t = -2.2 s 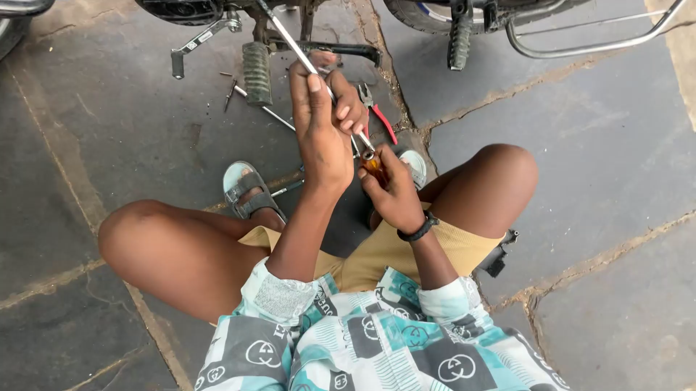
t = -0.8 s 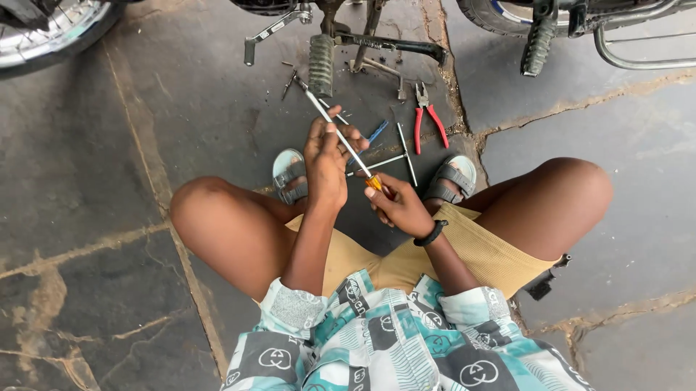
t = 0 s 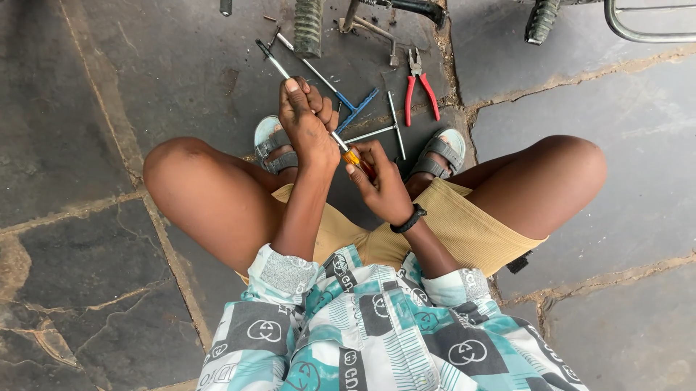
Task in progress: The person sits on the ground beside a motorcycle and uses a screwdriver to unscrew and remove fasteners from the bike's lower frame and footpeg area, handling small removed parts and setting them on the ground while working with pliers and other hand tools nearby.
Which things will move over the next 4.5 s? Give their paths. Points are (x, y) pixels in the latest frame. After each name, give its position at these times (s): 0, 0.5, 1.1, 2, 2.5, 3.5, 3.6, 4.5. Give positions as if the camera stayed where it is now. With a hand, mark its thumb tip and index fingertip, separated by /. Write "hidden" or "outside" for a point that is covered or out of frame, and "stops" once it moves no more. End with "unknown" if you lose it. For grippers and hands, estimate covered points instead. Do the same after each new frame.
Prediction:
orange-handled screwdriver: (321, 119) (332, 122) (318, 115) outside outside outside (337, 3) (348, 14)
left hand: (289, 81)/(308, 94) (319, 87)/(332, 103) (299, 78)/(313, 92) outside outside (212, 4)/outside stops
right hand: (347, 167)/(354, 150) (344, 159)/(349, 149) (333, 153)/(334, 142) outside outside outside/(328, 5) outside/(327, 7) (347, 7)/(342, 22)

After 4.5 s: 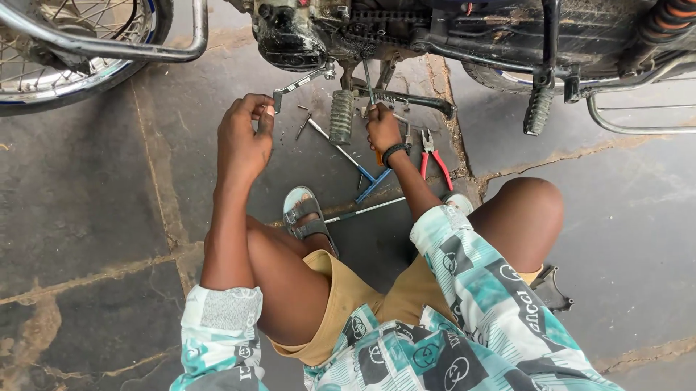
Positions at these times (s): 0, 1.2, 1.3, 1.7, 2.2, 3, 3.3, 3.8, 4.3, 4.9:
orange-handled screwdriver: (373, 110) (374, 110) (365, 113) (363, 115) (369, 118) (364, 118) (371, 119) (374, 122) (391, 140) (429, 140)
left hand: (271, 110)/(270, 104) (287, 111)/(287, 105) (290, 112)/(289, 105) (291, 112)/(290, 106) (292, 109)/(290, 104) (297, 112)/(296, 106) (296, 113)/(296, 107) (298, 114)/(297, 107) (297, 114)/(297, 107) (300, 114)/(303, 109)
right hand: (372, 105)/(368, 115) (372, 103)/(364, 111) (367, 105)/(359, 112) (362, 109)/(357, 117) (372, 115)/(368, 115) (361, 113)/(356, 118) (367, 118)/(364, 118) (369, 119)/(367, 121) (389, 129)/(381, 138) (421, 140)/(410, 146)

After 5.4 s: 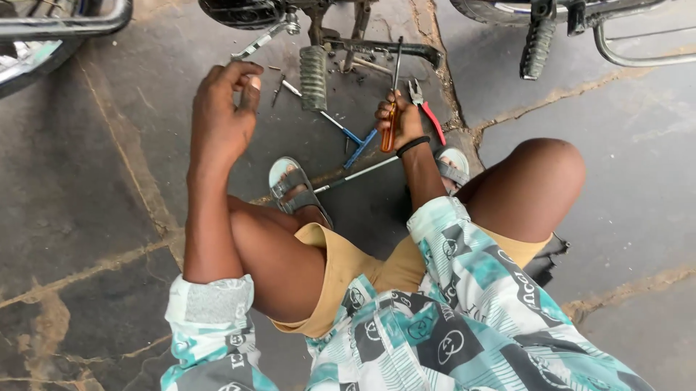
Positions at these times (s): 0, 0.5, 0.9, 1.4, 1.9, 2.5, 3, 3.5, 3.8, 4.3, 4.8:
orange-handled screwdriver: (394, 96) (403, 92) (392, 136) (357, 74) (357, 62) (357, 64) (357, 64) (340, 70) (356, 67) (353, 76) (396, 72)
left hand: (258, 83)/(257, 72) (256, 83)/(255, 70) (253, 80)/(251, 68) (267, 77)/(267, 68) (268, 74)/(267, 66) (272, 76)/(271, 68) (273, 76)/(272, 68) (272, 76)/(272, 67) (271, 76)/(270, 68) (273, 78)/(274, 70) (275, 81)/(275, 72)
right hand: (399, 93)/(394, 102) (400, 96)/(391, 97) (389, 138)/(384, 139) (357, 73)/(348, 76) (355, 54)/(348, 61) (357, 60)/(350, 67) (357, 54)/(350, 60) (341, 55)/(333, 63) (356, 56)/(349, 62) (351, 68)/(346, 78) (393, 73)/(383, 77)

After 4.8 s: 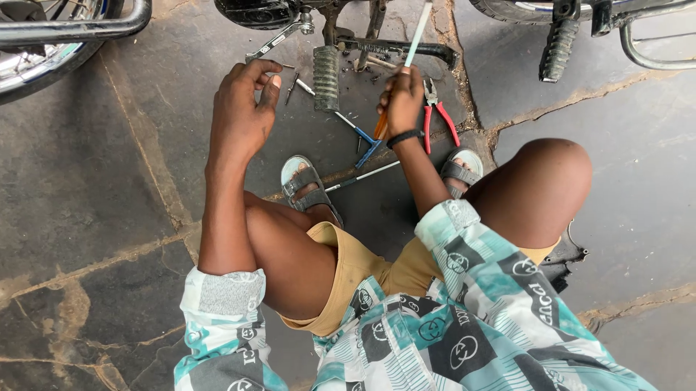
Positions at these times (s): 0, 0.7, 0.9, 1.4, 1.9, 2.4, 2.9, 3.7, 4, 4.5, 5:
orange-handled screwdriver: (406, 70) (372, 72) (358, 60) (377, 71) (352, 39) (361, 57) (403, 89) (390, 78) (412, 99) (337, 82) (334, 61)
left hand: (278, 80)/(279, 71) (279, 80)/(279, 69) (277, 83)/(277, 74) (277, 81)/(277, 74) (280, 82)/(279, 72) (285, 84)/(284, 74) (286, 83)/(284, 72) (273, 87)/(272, 77) (278, 87)/(277, 79) (277, 91)/(277, 81) (254, 90)/(253, 83)
right hand: (402, 71)/(392, 74) (373, 63)/(366, 77) (357, 48)/(351, 64) (375, 59)/(367, 68) (354, 36)/(353, 48) (362, 48)/(356, 55) (410, 77)/(402, 90) (396, 63)/(387, 73) (414, 87)/(406, 98) (336, 60)/(330, 80) (331, 40)/(323, 60)

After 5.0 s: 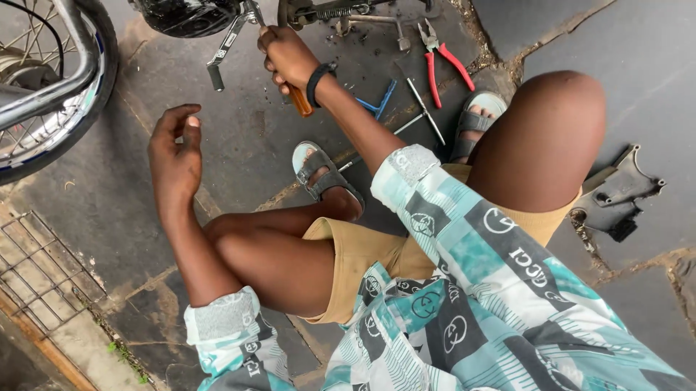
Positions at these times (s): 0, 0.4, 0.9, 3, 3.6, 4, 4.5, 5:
orange-handled screwdriver: (274, 49) (262, 58) (270, 62) hidden (305, 54) (355, 62) (331, 74) (282, 56)
left hand: (196, 118)/(196, 110) (209, 109)/(210, 102) (215, 109)/(215, 102) (225, 121)/(227, 112) (225, 112)/(225, 106) (212, 120)/(212, 109) (224, 124)/(226, 113) (221, 123)/(221, 112)
right hand: (261, 29)/(263, 52) (253, 28)/(254, 58) (258, 43)/(261, 65) (316, 31)/(312, 24) (293, 32)/(303, 58) (349, 54)/(351, 55) (327, 63)/(329, 82) (270, 32)/(271, 51)

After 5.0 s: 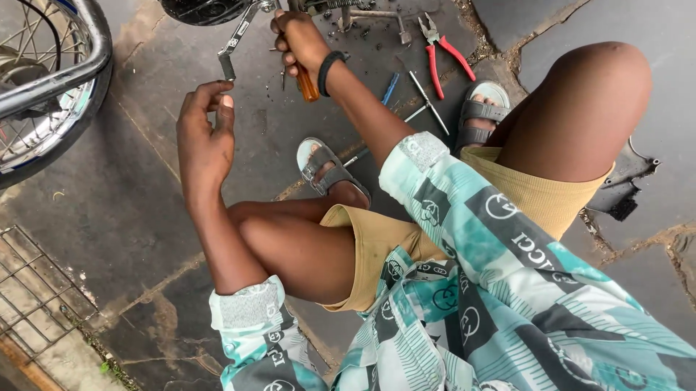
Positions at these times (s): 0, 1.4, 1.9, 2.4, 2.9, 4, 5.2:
orange-handled screwdriver: (289, 38) (336, 41) (385, 51) (396, 63) (335, 84) (330, 86) outside
left hand: (232, 98)/(232, 88) (243, 99)/(242, 88) (226, 114)/(222, 99) (230, 117)/(227, 104) (237, 117)/(234, 102) (247, 115)/(242, 99) (248, 117)/(242, 98)
right hand: (277, 13)/(278, 33) (323, 27)/(323, 41) (379, 46)/(381, 58) (394, 65)/(394, 74) (331, 78)/(325, 82) (328, 85)/(326, 90) outside

